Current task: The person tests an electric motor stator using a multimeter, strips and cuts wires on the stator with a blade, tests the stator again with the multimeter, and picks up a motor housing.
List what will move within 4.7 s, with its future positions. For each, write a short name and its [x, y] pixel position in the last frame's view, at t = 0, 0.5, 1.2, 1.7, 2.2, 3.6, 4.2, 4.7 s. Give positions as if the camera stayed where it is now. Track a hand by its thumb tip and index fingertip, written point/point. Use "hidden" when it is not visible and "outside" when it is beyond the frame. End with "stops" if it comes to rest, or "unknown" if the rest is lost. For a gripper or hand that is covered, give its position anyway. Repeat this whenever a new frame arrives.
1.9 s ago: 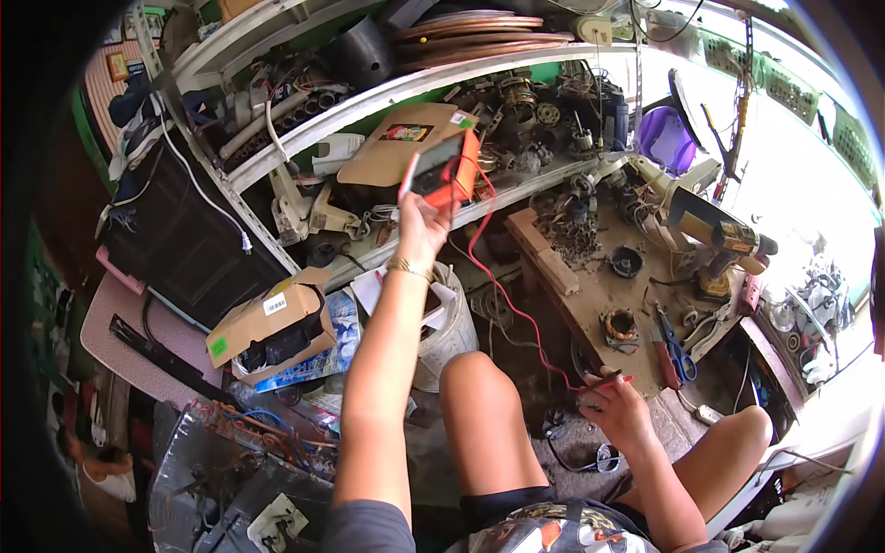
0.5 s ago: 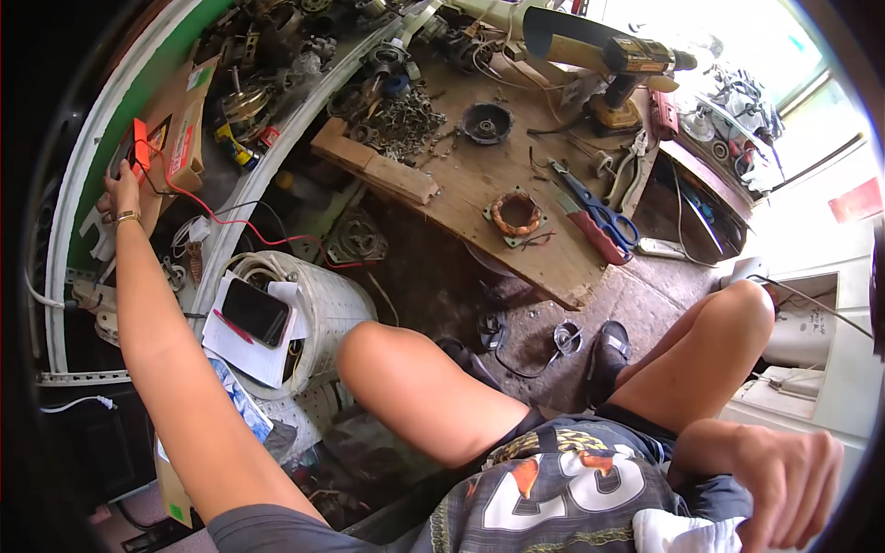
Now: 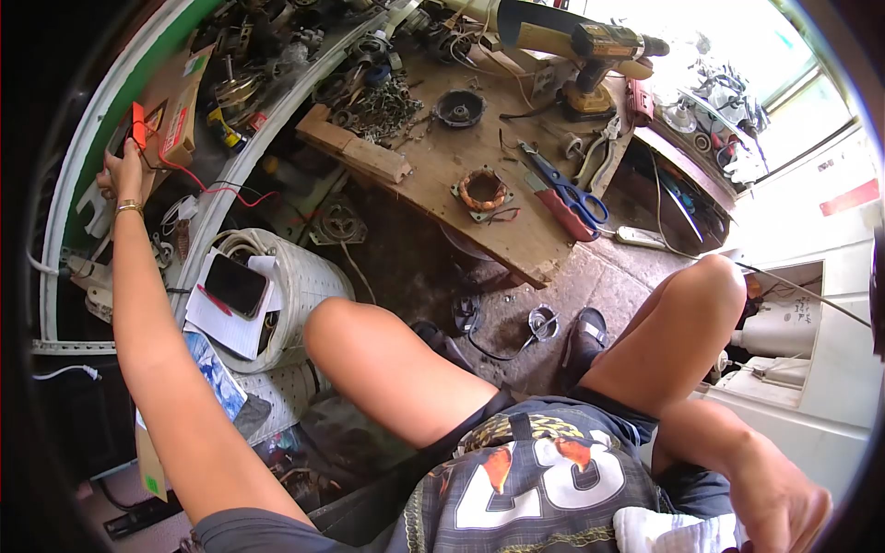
motor stator with copper windings: [484, 194] [484, 194] [484, 194] [504, 185] [505, 200] [521, 210] [525, 208] [526, 191]
left hand: [128, 136]/[103, 146] [268, 113]/[227, 89] [490, 222]/[469, 154] [561, 198]/[496, 91] [562, 207]/[491, 87] [557, 150]/[506, 130] [568, 163]/[497, 124] [578, 169]/[492, 113]
right hand: outside [810, 511]/[798, 500] [655, 126]/[650, 142] [579, 167]/[548, 168] [589, 162]/[541, 163] [597, 168]/[560, 198] [596, 168]/[557, 199] [596, 169]/[553, 180]

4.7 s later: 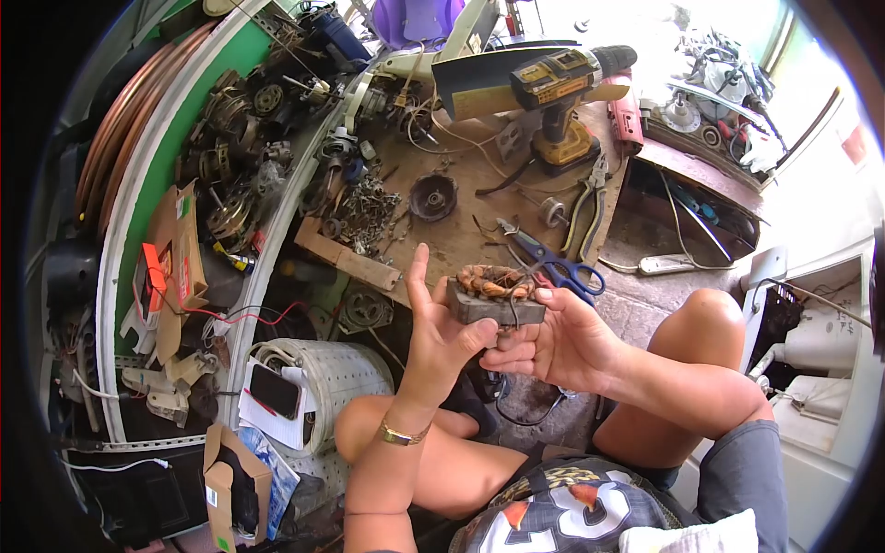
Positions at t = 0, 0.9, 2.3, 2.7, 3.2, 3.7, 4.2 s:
motor stator with copper windings: [495, 297] [470, 298] [463, 303] [466, 312] [476, 308] [482, 308] [481, 303]
left hand: [499, 320]/[425, 245] [483, 340]/[378, 252] [492, 370]/[343, 269] [490, 380]/[344, 274] [495, 376]/[376, 254] [494, 377]/[406, 257] [494, 373]/[403, 254]
right hand: [542, 288]/[495, 315] [530, 303]/[523, 300] [519, 414]/[518, 386] [545, 309]/[519, 306] [537, 316]/[527, 320] [534, 321]/[520, 312] [536, 309]/[522, 313]

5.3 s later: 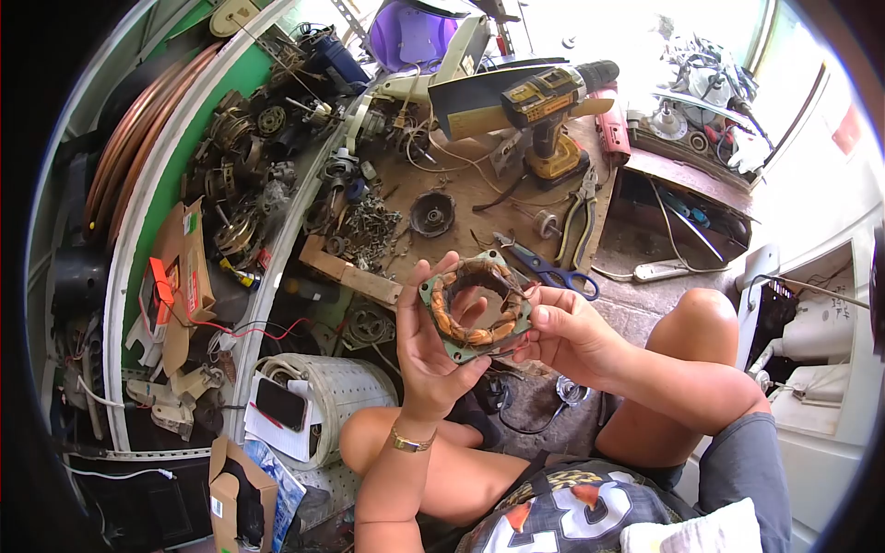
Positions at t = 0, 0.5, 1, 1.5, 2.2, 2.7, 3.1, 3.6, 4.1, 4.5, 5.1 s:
motor stator with copper windings: [476, 307] [479, 305] [476, 309] [475, 312] [461, 297] [456, 295] [456, 294] [466, 297] [464, 298] stops
right hand: [540, 310]/[516, 305] [537, 304]/[522, 309] [533, 311]/[522, 314] [531, 316]/[519, 317] [527, 327]/[503, 306] [521, 344]/[517, 339] [534, 315]/[528, 317] [552, 282]/[547, 291] [553, 278]/[551, 289] [537, 293]/[531, 299] [519, 315]/[514, 320]

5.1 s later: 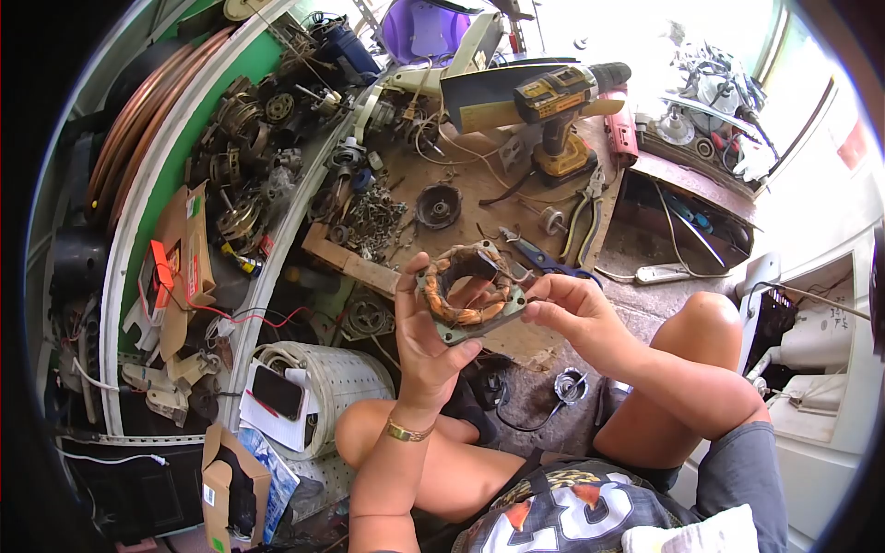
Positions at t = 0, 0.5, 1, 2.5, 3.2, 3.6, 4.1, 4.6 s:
motor stator with copper windings: [469, 292] [470, 292] [469, 292] [497, 318] [491, 308] stops
left hand: [483, 344]/[419, 251] [483, 344]/[420, 251] [482, 344]/[419, 252] [507, 351]/[471, 296] [499, 336]/[467, 294] [497, 337]/[466, 295] [491, 337]/[477, 326] [485, 339]/[479, 337]
right hand: [526, 307]/[520, 313] [527, 304]/[523, 313] [528, 306]/[520, 308] [547, 329]/[524, 309] [531, 335]/[524, 305] [536, 335]/[527, 301] [531, 327]/[526, 301] [530, 316]/[527, 310]

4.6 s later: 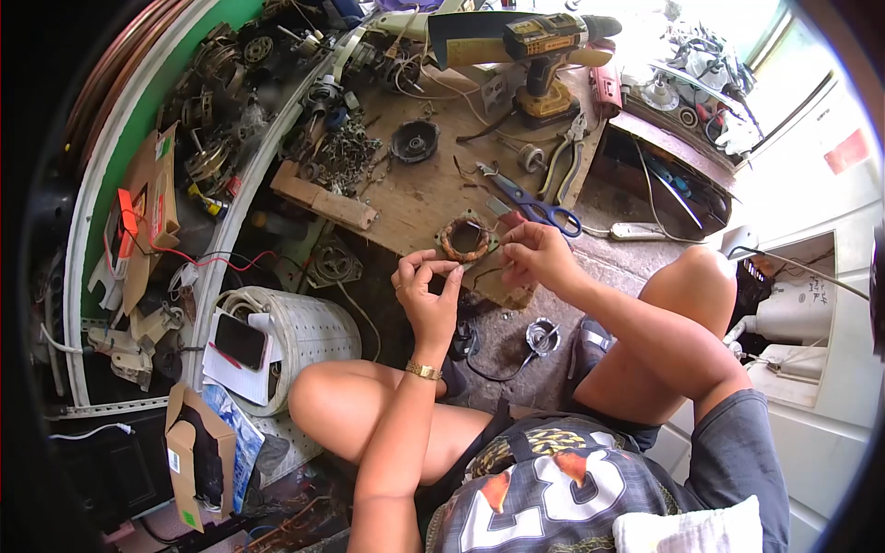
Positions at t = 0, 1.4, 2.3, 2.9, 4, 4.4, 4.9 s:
red utility knife: [510, 218] [510, 218] [510, 218] [510, 218] [510, 218] [518, 235] [538, 211]
left hand: [460, 270]/[453, 267] [455, 268]/[447, 264] [457, 270]/[452, 266] [457, 270]/[450, 267] [426, 262]/[427, 254] [464, 269]/[455, 257] [469, 265]/[461, 259]
right hand: [508, 248]/[504, 244] [509, 241]/[505, 237] [512, 237]/[507, 234] [514, 238]/[509, 237] [517, 242]/[512, 238] [518, 218]/[516, 195] [527, 203]/[531, 182]

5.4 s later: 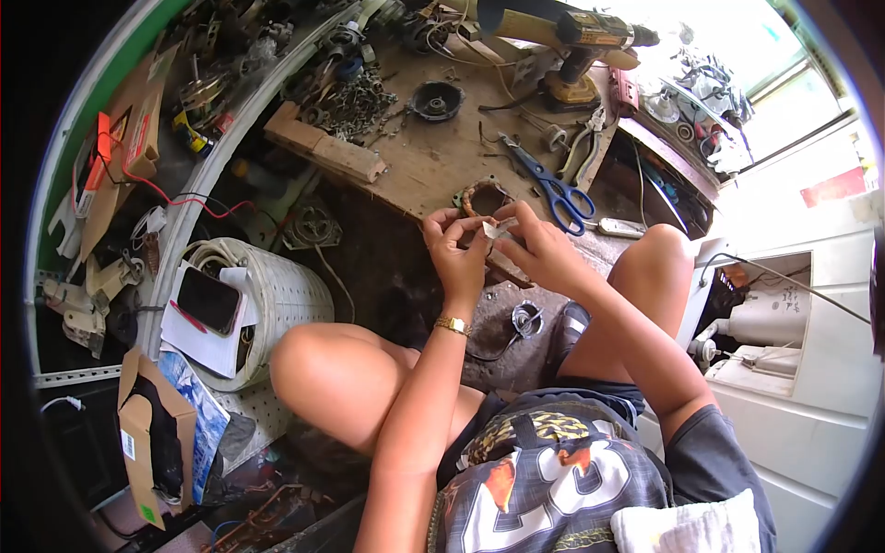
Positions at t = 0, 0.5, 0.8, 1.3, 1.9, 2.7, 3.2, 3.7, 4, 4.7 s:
red utility knife: [509, 231] [510, 229] [512, 230] [517, 220] [513, 224] [510, 224] [519, 212] [510, 220] [509, 222] [537, 285]
right hand: [499, 242]/[503, 215] [497, 241]/[502, 217] [499, 239]/[503, 220] [508, 231]/[512, 210] [501, 233]/[506, 216] [496, 228]/[503, 208] [503, 219]/[511, 203] [495, 225]/[504, 208] [496, 223]/[501, 209] [510, 243]/[520, 226]

